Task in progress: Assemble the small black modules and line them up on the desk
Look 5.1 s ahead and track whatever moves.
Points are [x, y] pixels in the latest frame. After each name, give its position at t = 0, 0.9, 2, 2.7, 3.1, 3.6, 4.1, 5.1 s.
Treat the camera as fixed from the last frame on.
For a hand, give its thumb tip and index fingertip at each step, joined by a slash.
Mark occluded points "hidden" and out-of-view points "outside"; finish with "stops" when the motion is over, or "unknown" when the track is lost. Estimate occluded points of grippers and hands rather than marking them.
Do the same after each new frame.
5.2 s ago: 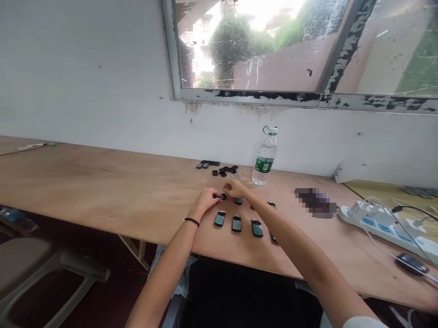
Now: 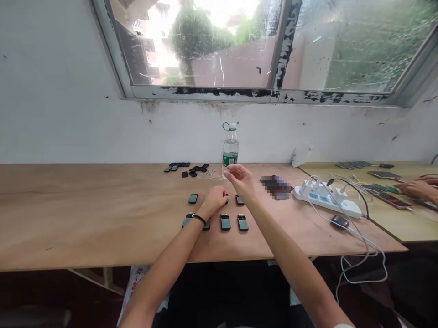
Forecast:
left hand: [229, 198]/[225, 199] [222, 202]/[223, 201] [229, 202]/[224, 202] [239, 201]/[240, 200] [238, 201]/[241, 201] [237, 201]/[241, 200] [239, 200]/[241, 200] [195, 224]/[190, 221]
right hand: [224, 175]/[227, 172] [229, 190]/[225, 191] [244, 191]/[234, 189] [247, 194]/[241, 193] [244, 191]/[241, 191] [239, 192]/[238, 193] [239, 192]/[238, 197] [198, 211]/[194, 216]

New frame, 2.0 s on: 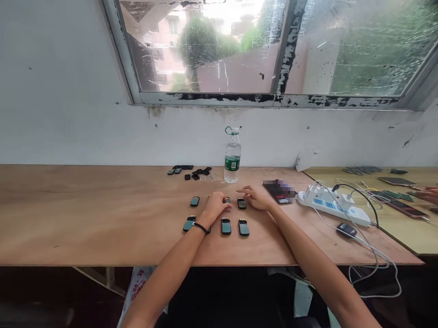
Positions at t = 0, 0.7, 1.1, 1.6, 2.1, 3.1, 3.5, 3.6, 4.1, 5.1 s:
left hand: [231, 206]/[226, 205] [242, 205]/[242, 204] [240, 204]/[243, 204] [240, 204]/[243, 203] [241, 204]/[243, 204] [197, 227]/[192, 223] [192, 229]/[193, 228] [192, 229]/[193, 228] [192, 229]/[193, 230] [212, 232]/[207, 231]
right hand: [247, 195]/[237, 193] [249, 197]/[244, 197] [247, 195]/[244, 194] [242, 195]/[241, 197] [241, 196]/[240, 201] [200, 213]/[196, 218] [200, 215]/[198, 219] [201, 215]/[197, 217] [197, 218]/[196, 222] [216, 215]/[212, 219]

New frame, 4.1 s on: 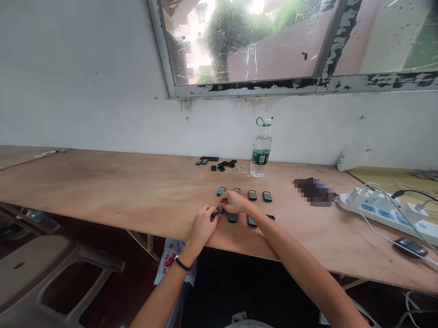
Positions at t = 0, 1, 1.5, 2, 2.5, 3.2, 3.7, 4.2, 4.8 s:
small black module with teal face: [251, 221] [251, 221] [251, 221] [251, 221] [251, 221] [251, 221] [254, 215] [256, 213] [252, 215]
left hand: [218, 215]/[218, 216] [237, 221]/[232, 219] [231, 219]/[231, 219] [230, 219]/[231, 221] [230, 218]/[231, 221] [236, 222]/[238, 221] [257, 222]/[256, 221] [254, 219]/[256, 219] [255, 219]/[253, 218]
right hand: [222, 206]/[222, 209] [241, 205]/[237, 209] [243, 210]/[238, 210] [235, 207]/[234, 208] [229, 209]/[235, 214] [255, 207]/[248, 210] [256, 202]/[249, 202] [255, 205]/[254, 203] [252, 207]/[254, 209]

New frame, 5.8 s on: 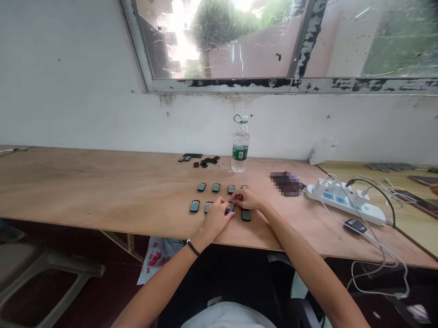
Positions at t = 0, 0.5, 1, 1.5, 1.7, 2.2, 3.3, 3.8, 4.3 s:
left hand: [233, 212]/[230, 213] [233, 213]/[228, 212] [254, 229]/[249, 223] [245, 219]/[248, 219] [245, 219]/[244, 219] [244, 217]/[245, 217] [246, 219]/[251, 217] [219, 192]/[220, 191] [192, 186]/[192, 188]
right hand: [235, 202]/[232, 204] [243, 198]/[239, 200] [252, 206]/[249, 205] [250, 205]/[249, 206] [247, 203]/[248, 203] [243, 203]/[245, 208] [248, 218]/[239, 204] [254, 191]/[252, 190] [267, 184]/[265, 188]

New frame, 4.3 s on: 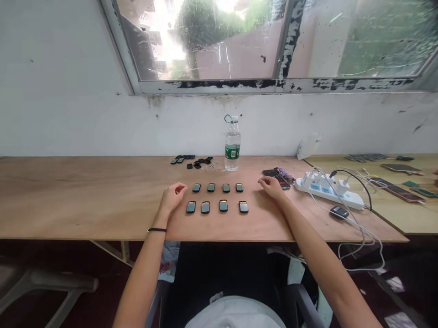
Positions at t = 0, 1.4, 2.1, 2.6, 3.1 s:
left hand: [187, 188]/[187, 190] [191, 193]/[191, 196] [191, 192]/[192, 195] [202, 189]/[195, 189] [194, 192]/[193, 191]
right hand: [260, 181]/[259, 185] [256, 188]/[254, 190] [256, 188]/[254, 191] [227, 181]/[225, 183] unknown

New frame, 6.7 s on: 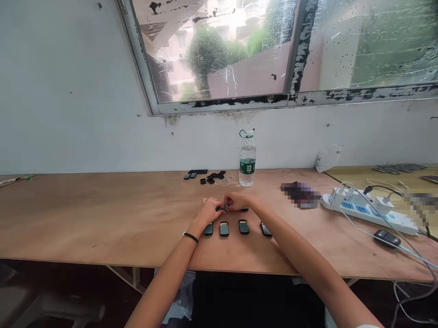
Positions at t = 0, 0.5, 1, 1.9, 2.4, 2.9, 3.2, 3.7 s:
left hand: [224, 211]/[223, 211] [226, 213]/[224, 211] [224, 214]/[224, 210] [228, 208]/[226, 207] [241, 209]/[241, 208] [240, 210]/[241, 211] [243, 211]/[242, 210] [243, 211]/[244, 208]
right hand: [229, 211]/[228, 205] [227, 203]/[223, 203] [230, 202]/[226, 204] [251, 206]/[243, 204] [246, 206]/[243, 205] [246, 208]/[244, 203] [244, 205]/[242, 205] [245, 199]/[242, 200]

